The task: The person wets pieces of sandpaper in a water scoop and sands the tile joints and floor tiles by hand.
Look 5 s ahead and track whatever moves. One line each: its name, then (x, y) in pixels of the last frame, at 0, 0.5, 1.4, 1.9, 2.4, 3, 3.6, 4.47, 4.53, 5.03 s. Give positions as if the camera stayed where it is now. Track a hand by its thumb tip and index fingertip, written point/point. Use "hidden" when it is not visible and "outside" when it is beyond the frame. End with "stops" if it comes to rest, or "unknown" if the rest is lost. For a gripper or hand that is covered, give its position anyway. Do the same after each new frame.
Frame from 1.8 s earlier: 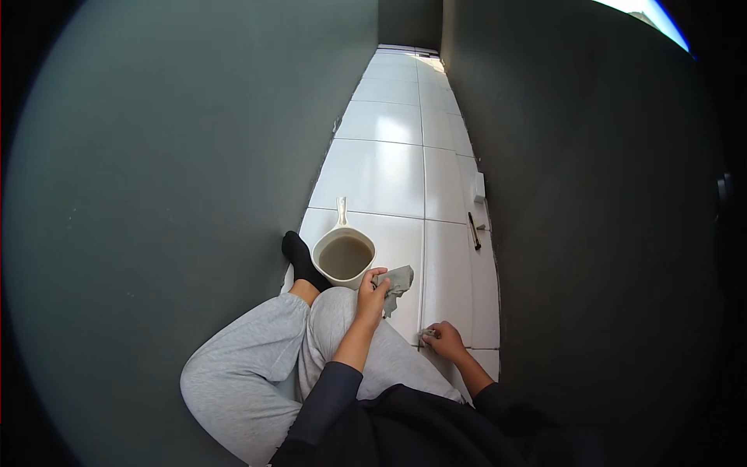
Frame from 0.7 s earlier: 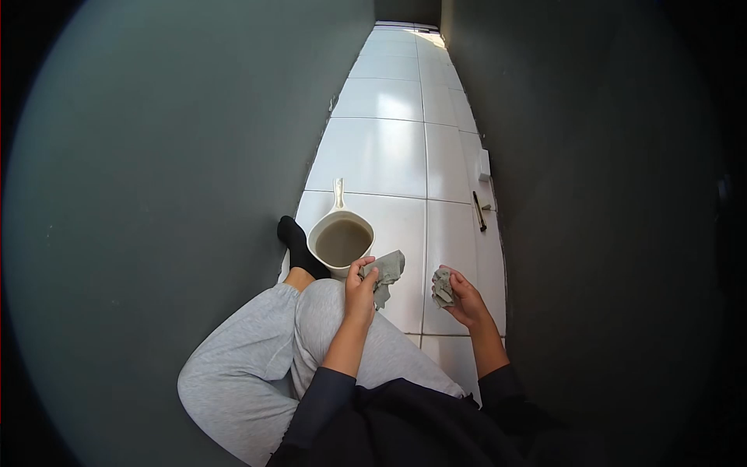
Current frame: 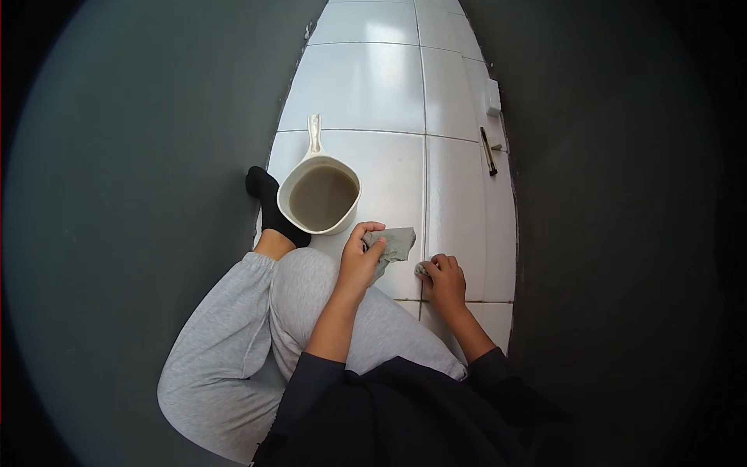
crumpled gray piece of sandpaper: (421, 271) (418, 273) (416, 272) (416, 278) (416, 285) (414, 285) (416, 266) (414, 293) stops
right hand: (423, 277)/(425, 268) (423, 280)/(421, 272) (419, 279)/(421, 273) (419, 282)/(420, 277) (420, 287)/(421, 283) (418, 288)/(419, 281) (420, 274)/(421, 269) (417, 295)/(418, 289) stops

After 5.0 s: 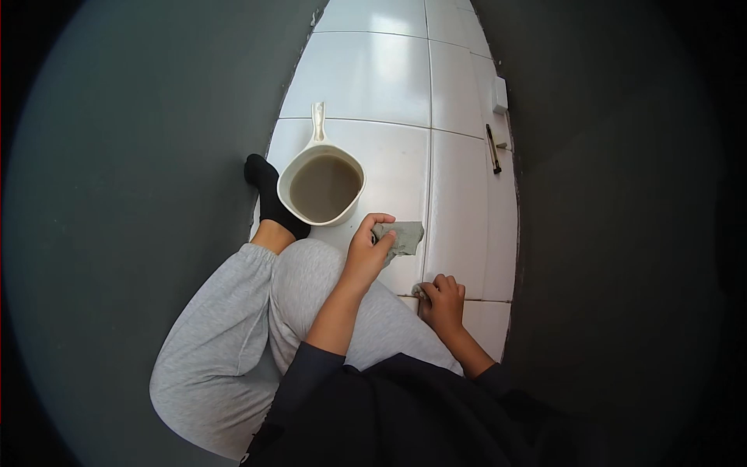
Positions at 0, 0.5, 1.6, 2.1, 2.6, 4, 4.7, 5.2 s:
crumpled gray piece of sandpaper: (418, 290) (419, 282) (447, 269) (445, 273) (434, 277) hidden (420, 289) (419, 291)
right hand: (424, 293)/(423, 288) (425, 286)/(425, 278) (457, 257)/(443, 250) (445, 268)/(443, 263) (431, 278)/(437, 269) unknown

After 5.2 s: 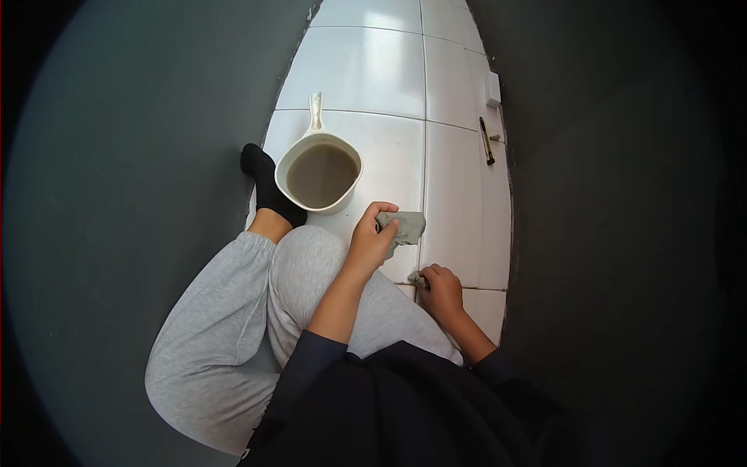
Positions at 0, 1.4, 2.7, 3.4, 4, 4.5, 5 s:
crumpled gray piece of sandpaper: (417, 279) (417, 274) (419, 265) (419, 262) (425, 232) (425, 225) (427, 127)
right hand: (421, 284)/(423, 278) (421, 280)/(424, 273) (423, 270)/(425, 265) (421, 266)/(425, 263) (424, 234)/(428, 232) (424, 228)/(428, 223) (426, 125)/(430, 123)

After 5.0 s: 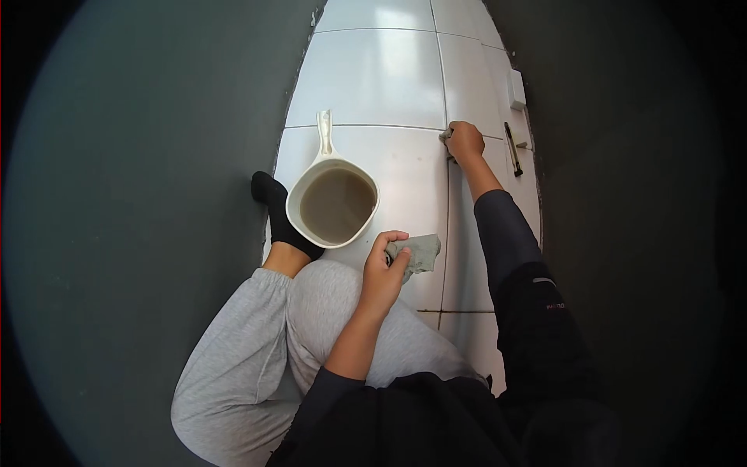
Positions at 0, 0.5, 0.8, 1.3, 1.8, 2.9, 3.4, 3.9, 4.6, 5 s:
crumpled gray piece of sandpaper: (447, 139) (446, 218) (445, 297) (484, 280) (389, 211) (323, 206) (328, 196) (325, 197) (321, 197) (320, 201)
flat gray piece of sandpaper: (416, 255) (416, 253) (419, 261) (382, 285) (323, 273) (324, 261) stops
left hand: (408, 248)/(407, 237) (407, 249)/(405, 237) (409, 255)/(407, 239) (356, 277)/(355, 257) (283, 273)/(288, 250) (288, 257)/(299, 238) stops
right hand: (446, 137)/(450, 135) (451, 214)/(452, 214) (449, 298)/(452, 297) (496, 269)/(482, 256) (377, 210)/(377, 179) (329, 206)/(321, 196) (334, 207)/(321, 199) (332, 207)/(312, 195) (302, 196)/(322, 200) (320, 205)/(312, 186)

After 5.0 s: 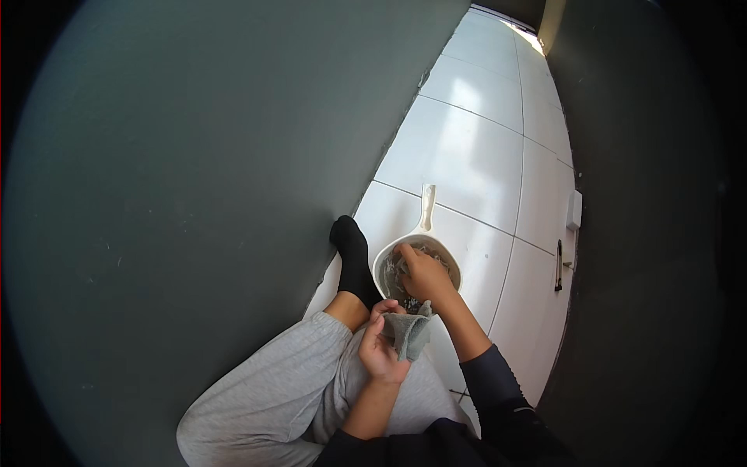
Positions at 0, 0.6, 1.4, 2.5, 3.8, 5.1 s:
crumpled gray piece of sandpaper: (403, 270) (406, 272) hidden (406, 268) hidden (533, 387)
flat gray piece of sandpaper: (409, 333) (409, 332) (409, 332) (409, 332) (410, 333) (488, 390)
left hand: (379, 319)/(390, 302) (378, 319)/(391, 302) (377, 319)/(391, 303) (378, 319)/(392, 303) (379, 319)/(393, 302) (484, 382)/(481, 365)
right hand: (401, 273)/(400, 253) (401, 277)/(397, 267) (390, 267)/(409, 273) (396, 276)/(393, 257) (393, 262)/(409, 275) (509, 392)/(509, 380)

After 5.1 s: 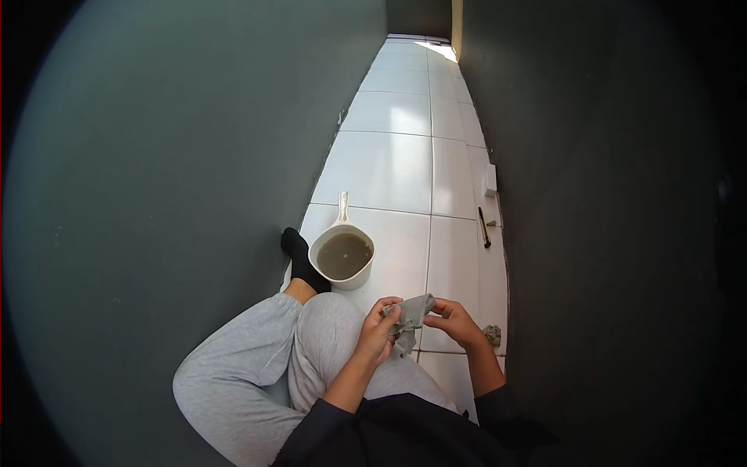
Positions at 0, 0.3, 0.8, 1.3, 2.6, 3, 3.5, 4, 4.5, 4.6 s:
flat gray piece of sandpaper: (409, 318) (469, 306) (422, 338) (427, 313) (352, 208) (335, 214) (434, 220) (432, 267) (393, 233) (372, 229)
left hand: (399, 309)/(397, 299) (401, 308)/(386, 295) (389, 302)/(387, 291) (391, 302)/(391, 292) (374, 293)/(384, 285) stops
right hand: (427, 315)/(426, 307) (474, 290)/(478, 297) (433, 362)/(429, 351) (404, 329)/(409, 303) (336, 217)/(333, 201) (322, 224)/(314, 214) (419, 218)/(422, 203) (413, 273)/(419, 252) (377, 242)/(373, 224) (359, 243)/(350, 227)

